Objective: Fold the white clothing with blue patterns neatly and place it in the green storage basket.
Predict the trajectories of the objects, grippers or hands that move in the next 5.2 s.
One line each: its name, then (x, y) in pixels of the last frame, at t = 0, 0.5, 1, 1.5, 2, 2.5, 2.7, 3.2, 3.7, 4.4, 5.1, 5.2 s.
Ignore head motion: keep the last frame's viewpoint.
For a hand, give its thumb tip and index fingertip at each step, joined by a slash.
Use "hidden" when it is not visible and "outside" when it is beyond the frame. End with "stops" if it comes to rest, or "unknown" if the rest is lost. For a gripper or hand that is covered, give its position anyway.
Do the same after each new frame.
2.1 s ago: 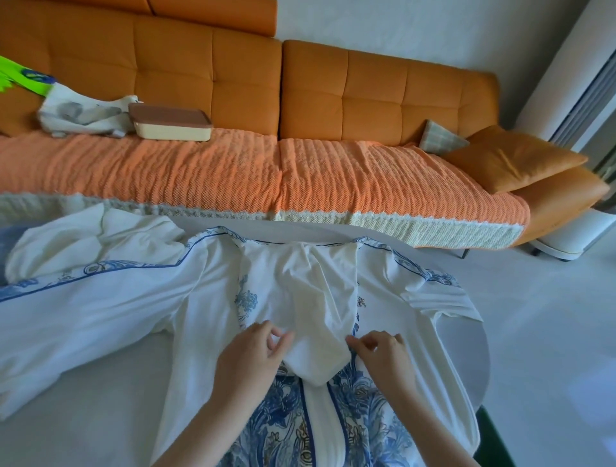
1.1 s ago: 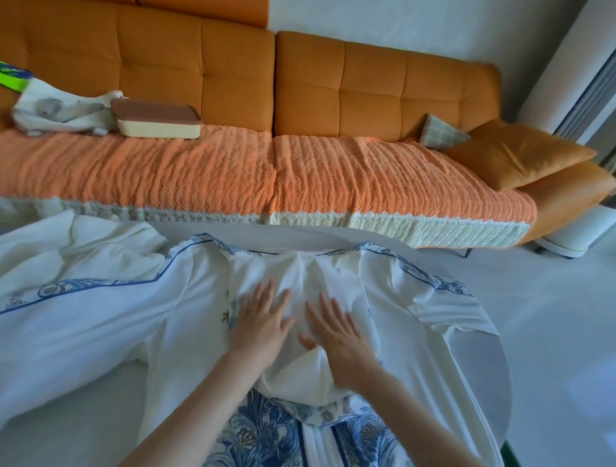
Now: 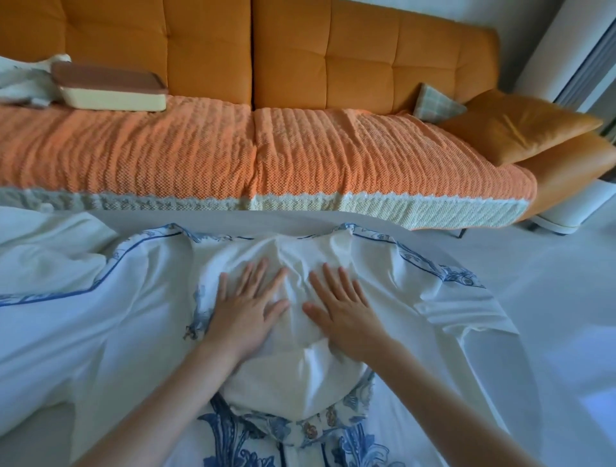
white hooded jacket with blue patterns: (289, 385) (285, 376) (304, 368) (311, 372) (299, 376) (303, 381) (296, 374) (297, 374) (297, 384) (251, 434) outside outside
left hand: (290, 301)/(286, 259) (336, 273)/(331, 246) (502, 370)/(460, 317) (430, 263)/(423, 258) (306, 260)/(282, 262) (252, 260)/(252, 249) (245, 278)/(212, 253) (262, 298)/(253, 264) (178, 294)/(190, 278) outside unknown
right hand: (311, 309)/(312, 265) (401, 281)/(399, 268) (543, 331)/(492, 353) (501, 265)/(499, 260) (362, 351)/(347, 324) (391, 344)/(373, 304) (399, 322)/(384, 286) (402, 315)/(407, 284) (255, 306)/(267, 272) outside outside outside

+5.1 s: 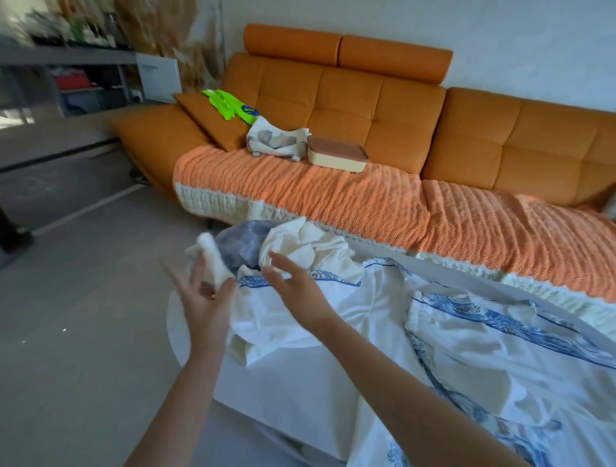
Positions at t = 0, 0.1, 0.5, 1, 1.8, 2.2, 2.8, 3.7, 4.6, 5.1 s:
white hooded jacket with blue patterns: (462, 390) (465, 387) (468, 380) (477, 392) (479, 392) (469, 391) (476, 395) (478, 390) (547, 410) (523, 413)
left hand: (229, 279)/(169, 258) (271, 275)/(247, 239) (339, 304)/(342, 284) (385, 312)/(377, 297) (400, 260)/(390, 267) (387, 284)/(371, 276) (345, 331)/(378, 322) (380, 294)/(376, 294) (476, 272)/(496, 261) (466, 283)/(449, 268)
right hand: (263, 267)/(270, 250) (284, 238)/(289, 238) (361, 280)/(360, 281) (519, 308)/(518, 305) (553, 328)/(554, 332) (554, 341)/(562, 346) (560, 352)/(567, 343) (468, 329)/(474, 310) (488, 322)/(496, 290) (493, 323)/(500, 331)

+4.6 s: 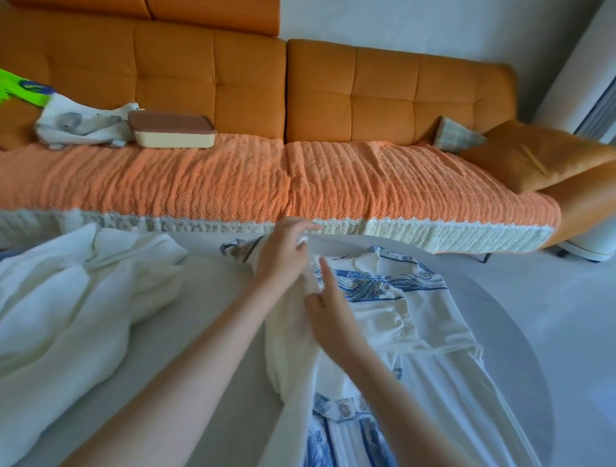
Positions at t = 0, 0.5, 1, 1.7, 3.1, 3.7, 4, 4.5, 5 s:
white hooded jacket with blue patterns: (380, 371) (372, 373) (360, 367) (362, 369) (385, 433) (388, 454) (387, 454) outside outside
left hand: (300, 240)/(318, 222) (301, 252)/(288, 239) (276, 238)/(282, 237) (271, 269)/(256, 248) outside outside outside outside outside
right hand: (313, 297)/(320, 255) (329, 290)/(344, 292) (331, 258)/(330, 272) (308, 273)/(326, 263) (264, 461)/outside outside outside outside outside

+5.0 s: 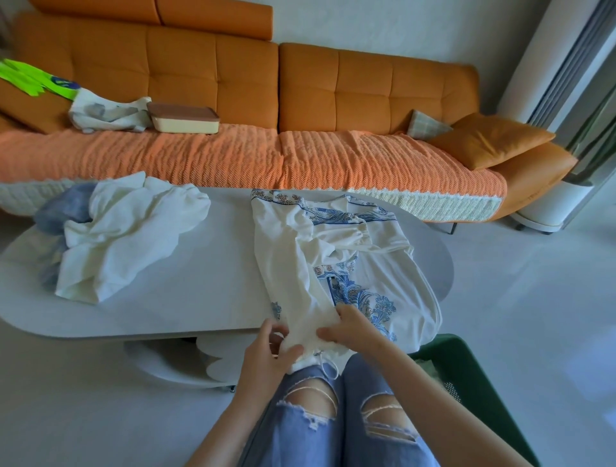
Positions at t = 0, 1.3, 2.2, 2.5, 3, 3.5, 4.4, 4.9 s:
white hooded jacket with blue patterns: (339, 274) (335, 273) (317, 267) (317, 265) (314, 269) (321, 272) (320, 275) (317, 276)
left hand: (302, 347)/(291, 334) (368, 226)/(369, 216) (347, 211)/(334, 207) (310, 196)/(309, 188) (348, 224)/(344, 209) (351, 257)/(362, 245) (322, 306)/(335, 291) (257, 347)/(307, 319)
right hand: (317, 335)/(324, 331) (395, 233)/(408, 243) (334, 237)/(335, 218) (343, 256)/(336, 238) (337, 257)/(336, 236) (392, 270)/(393, 276) (358, 307)/(346, 300) (406, 333)/(365, 307)

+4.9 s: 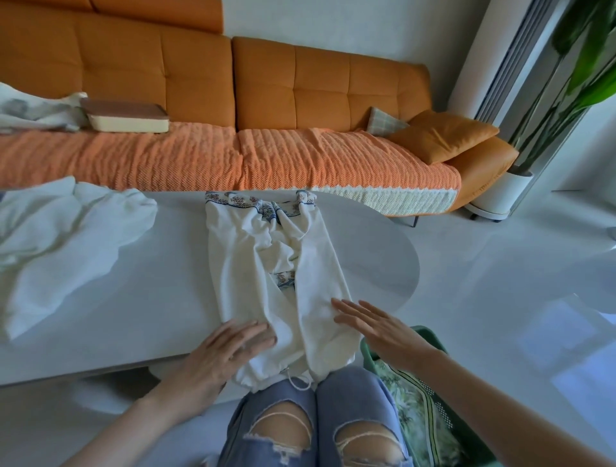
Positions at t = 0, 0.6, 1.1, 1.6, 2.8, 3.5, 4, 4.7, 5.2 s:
white hooded jacket with blue patterns: (281, 284) (276, 273) (273, 262) (273, 267) (272, 262) (271, 259) (270, 251) (269, 269) (267, 267)
left hand: (217, 370)/(271, 333) (258, 292)/(254, 320) (232, 279)/(215, 296) (234, 271)/(238, 254) (211, 261)/(207, 250) (211, 315)/(225, 301) (196, 289)/(218, 259) (215, 264)/(198, 255) (218, 301)/(223, 262)
right hand: (377, 335)/(334, 313) (338, 300)/(330, 296) (322, 285)/(325, 285) (329, 279)/(325, 270) (328, 257)/(339, 252) (341, 309)/(322, 276) (349, 276)/(328, 262) (323, 263)/(335, 260) (318, 314)/(312, 260)

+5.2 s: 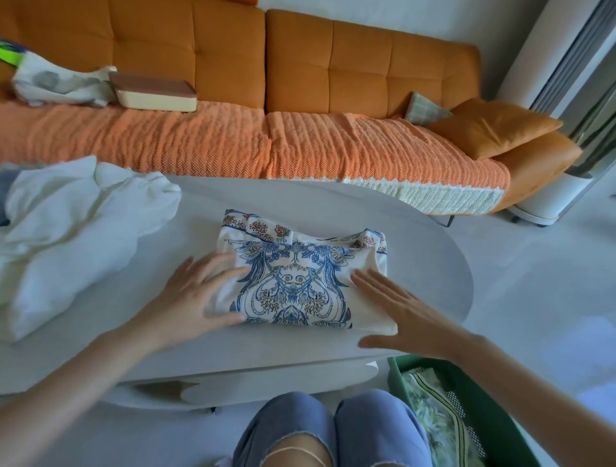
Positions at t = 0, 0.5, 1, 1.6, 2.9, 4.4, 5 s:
white hooded jacket with blue patterns: (301, 276) (302, 273) (297, 267) (296, 284) (288, 288) (421, 330) (490, 413)
left hand: (244, 314)/(251, 266) (240, 297)/(248, 263) (241, 236)/(232, 262) (208, 282)/(180, 267) (242, 277)/(189, 273) (378, 300)/(390, 275) (459, 360)/(478, 361)
right hand: (358, 338)/(355, 271) (368, 301)/(351, 261) (374, 262)/(375, 280) (386, 274)/(399, 282) (341, 280)/(351, 290) (484, 378)/(496, 343) outside/(540, 465)

